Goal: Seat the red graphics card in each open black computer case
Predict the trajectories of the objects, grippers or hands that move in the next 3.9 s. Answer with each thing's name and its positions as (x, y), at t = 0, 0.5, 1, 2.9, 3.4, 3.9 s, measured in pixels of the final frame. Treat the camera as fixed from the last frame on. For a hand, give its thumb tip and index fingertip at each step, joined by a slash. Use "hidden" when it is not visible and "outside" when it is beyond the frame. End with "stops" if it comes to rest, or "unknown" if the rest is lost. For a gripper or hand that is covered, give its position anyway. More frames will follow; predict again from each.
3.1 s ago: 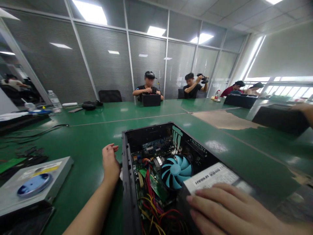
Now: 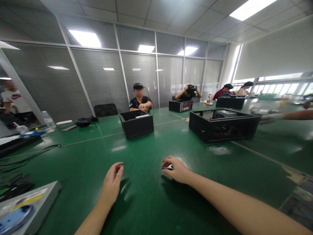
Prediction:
black computer case with red card: (223, 125) (210, 130) (200, 135) (190, 207) (181, 204) (159, 175)
left hand: (122, 168)/(123, 164) (123, 167)/(124, 164) (125, 167)/(126, 164) (120, 168)/(126, 161) (118, 169)/(125, 162) (102, 169)/(105, 162)

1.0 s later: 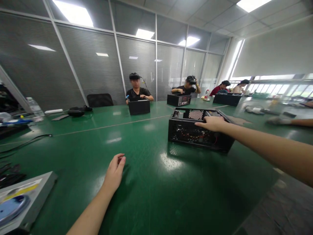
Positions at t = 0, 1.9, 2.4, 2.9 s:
black computer case with red card: (201, 129) (194, 195) (185, 195) (162, 165)
left hand: (125, 158)/(125, 156) (121, 160)/(126, 153) (120, 161)/(126, 154) (101, 161)/(103, 154)
right hand: (194, 125)/(203, 125) (164, 143)/(163, 141) unknown

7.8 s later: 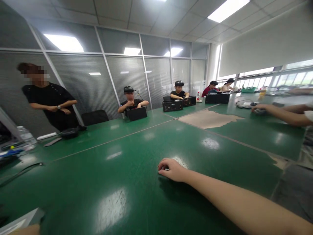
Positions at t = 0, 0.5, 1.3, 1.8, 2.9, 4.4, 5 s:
black computer case with red card: (137, 114) (137, 114) (137, 114) (137, 114) (137, 114) (137, 114) (189, 135)
right hand: (161, 173)/(160, 172) (161, 174)/(159, 173) (163, 170)/(161, 167) (161, 171)/(160, 169) (160, 169)/(158, 168) (173, 154)/(172, 148) (194, 134)/(194, 128)

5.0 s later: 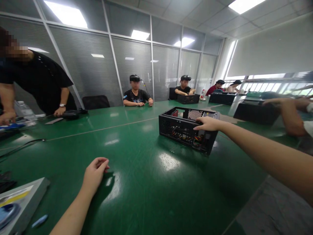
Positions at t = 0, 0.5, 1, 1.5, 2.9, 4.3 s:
black computer case with red card: (188, 129) (192, 180) (198, 185) (198, 185) (177, 181) (122, 108)
red graphics card: hidden (171, 142) (163, 143) (159, 134) (159, 143) (159, 143)
left hand: (110, 161)/(107, 161) (108, 159)/(111, 157) (110, 160)/(114, 159) (114, 161)/(117, 160) (95, 160)/(97, 160) (102, 159)/(103, 158)
right hand: (194, 128)/(195, 123) (163, 205)/(175, 188) (168, 144)/(163, 138) (167, 134)/(162, 128) (214, 213)/(208, 191) unknown

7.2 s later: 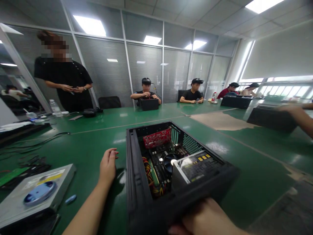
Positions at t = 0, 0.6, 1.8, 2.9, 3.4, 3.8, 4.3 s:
black computer case with blue fan: (271, 117) (271, 117) (271, 117) (215, 119) (225, 136) (218, 139) hidden
left hand: (114, 152)/(117, 150) (119, 153)/(121, 151) (125, 156)/(123, 154) (131, 155)/(130, 155) (129, 156)/(128, 154) (131, 156)/(130, 155) (126, 152)/(126, 151)

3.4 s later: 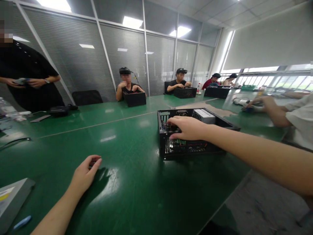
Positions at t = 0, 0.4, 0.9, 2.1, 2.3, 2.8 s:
black computer case with blue fan: (196, 133) (192, 134) hidden (171, 196) stops
left hand: (101, 161)/(101, 158) (103, 161)/(103, 159) (95, 158)/(99, 156) (97, 159)/(101, 160) (97, 158)/(101, 159) (93, 160)/(97, 161)
right hand: (172, 137)/(173, 128) (190, 136)/(193, 137) unknown

